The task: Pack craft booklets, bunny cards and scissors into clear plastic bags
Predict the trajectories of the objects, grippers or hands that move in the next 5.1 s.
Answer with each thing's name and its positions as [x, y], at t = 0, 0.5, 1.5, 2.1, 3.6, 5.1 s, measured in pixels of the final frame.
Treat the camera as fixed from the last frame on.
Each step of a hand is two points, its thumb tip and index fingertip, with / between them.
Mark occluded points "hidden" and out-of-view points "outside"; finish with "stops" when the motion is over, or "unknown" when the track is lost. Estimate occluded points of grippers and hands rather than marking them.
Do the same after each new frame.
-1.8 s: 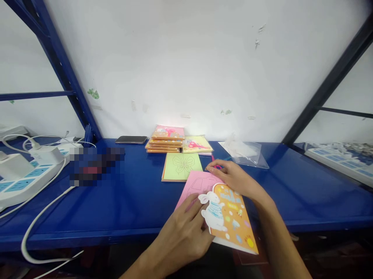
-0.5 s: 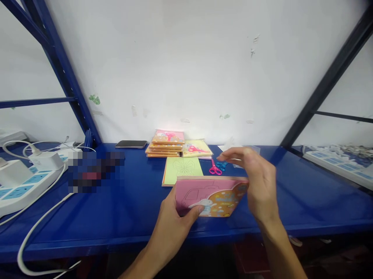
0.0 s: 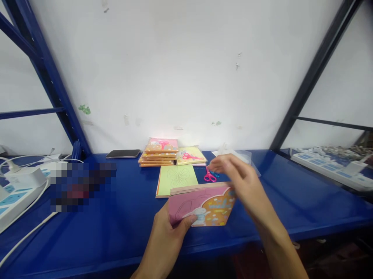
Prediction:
pink booklet with orange bunny card: [202, 205] [143, 164] [154, 181] [154, 177] [165, 191] [197, 160]
clear plastic bag: [242, 159] [243, 164] [252, 184] [238, 186] [230, 186] [174, 213]
left hand: [198, 208]/[198, 200] [154, 173]/[147, 158] [157, 184]/[148, 172] [155, 183]/[144, 164] [164, 196]/[162, 178] [154, 199]/[155, 168]
right hand: [222, 161]/[215, 166] [244, 150]/[253, 162] [266, 171]/[255, 190] [259, 167]/[246, 183] [250, 163]/[239, 179] unknown

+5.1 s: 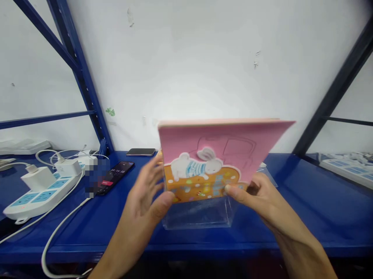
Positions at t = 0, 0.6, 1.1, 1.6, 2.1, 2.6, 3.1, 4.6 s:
pink booklet with orange bunny card: [214, 159] [192, 199] [188, 198] stops
clear plastic bag: [199, 200] [192, 199] [188, 195] stops
pink scissors: hidden hidden [225, 180] [225, 183] [246, 165] [224, 180] [218, 178] [197, 187]
left hand: [176, 190]/[173, 164] [180, 179]/[177, 175] [178, 180]/[174, 184] [178, 180]/[173, 182] [176, 180]/[174, 182] [174, 180]/[175, 186] [175, 182]/[177, 188] [176, 187]/[178, 186]

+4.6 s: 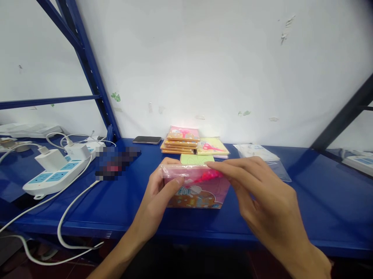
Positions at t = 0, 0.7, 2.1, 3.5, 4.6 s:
pink scissors: [207, 176] [209, 176] [208, 197] [208, 196] [213, 199]
left hand: [183, 174]/[185, 173] [184, 175]/[186, 173] [188, 171]/[181, 174] [183, 173]/[174, 164] [187, 180]/[175, 185]
right hand: [236, 176]/[209, 166] [230, 172]/[220, 168] [232, 170]/[229, 165] [236, 175]/[237, 179] [215, 176]/[214, 170]

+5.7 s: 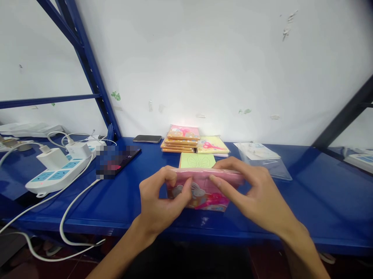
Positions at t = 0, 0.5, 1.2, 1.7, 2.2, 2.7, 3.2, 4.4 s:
pink booklet with orange bunny card: [202, 190] [204, 190] [204, 184] [190, 147] [183, 131] stops
clear plastic bag: [202, 189] [204, 189] [204, 183] [190, 146] [183, 131] stops
pink scissors: [212, 201] [214, 202] [214, 196] [201, 155] [188, 132] stops
clear plastic bag: [267, 164] [267, 164] [267, 164] [267, 164] [267, 164] [259, 158] [319, 175] [325, 181]
left hand: [184, 179]/[173, 191] [175, 186]/[171, 195] [186, 176]/[190, 171] [181, 135]/[180, 140] [178, 130]/[176, 127] [194, 151]/[199, 150] [201, 159]/[206, 160] [204, 181]/[212, 162]
right hand: [218, 179]/[214, 176] [233, 177]/[214, 175] [237, 171]/[214, 165] [297, 149]/[283, 139] unknown

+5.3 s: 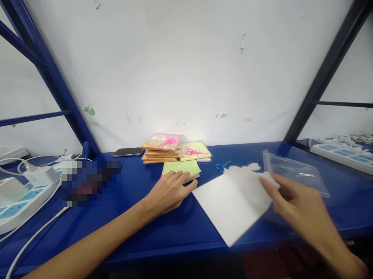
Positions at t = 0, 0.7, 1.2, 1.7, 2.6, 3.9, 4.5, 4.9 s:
clear plastic bag: [295, 174] [295, 174] [295, 174] [295, 174] [295, 174] [263, 197] [235, 215] [231, 220]
green butterfly booklet: [181, 172] [184, 212] [188, 224] [186, 233] [195, 196] [179, 190] [174, 192] [167, 196]
white bunny card: [234, 201] [207, 213] [202, 223] [202, 236] [207, 201] [195, 190] [188, 193] [180, 201]
left hand: [187, 186]/[195, 181] [198, 240]/[195, 245] [165, 254]/[170, 214] [171, 244]/[168, 207] [186, 198]/[185, 184] [182, 193]/[177, 182] [176, 190]/[171, 178] [170, 193]/[165, 178]
right hand: [259, 181]/[258, 184] [224, 195]/[216, 203] [208, 212]/[227, 229] [206, 232]/[214, 228] [211, 203]/[207, 190] [256, 202]/[251, 197] [210, 237]/[196, 222] [208, 233]/[199, 221]

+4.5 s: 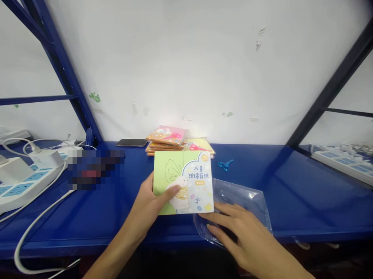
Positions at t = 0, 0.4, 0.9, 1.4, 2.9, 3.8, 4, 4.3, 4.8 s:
clear plastic bag: [236, 211] [232, 215] [240, 222] [239, 222] [237, 224] [238, 229] [236, 226] [218, 228] [212, 206]
green butterfly booklet: [183, 183] [175, 186] [181, 197] [179, 199] [184, 202] [192, 207] [191, 205] [185, 201] [190, 160]
white bunny card: [194, 186] [184, 193] [189, 206] [187, 208] [194, 212] [201, 217] [201, 216] [194, 214] [200, 179]
left hand: [183, 182]/[176, 170] [176, 184]/[170, 171] [180, 196]/[175, 179] [179, 198]/[175, 184] [188, 199]/[181, 184] [196, 206]/[187, 187] [194, 205]/[187, 185] [183, 206]/[181, 180] [129, 156]/[159, 154]
right hand: [212, 229]/[198, 214] [210, 224]/[201, 213] [206, 210]/[197, 189] [210, 202]/[208, 195] [211, 207]/[216, 210] [211, 201]/[213, 202] [222, 181]/[216, 177] [210, 193]/[209, 192] [220, 166]/[214, 164]

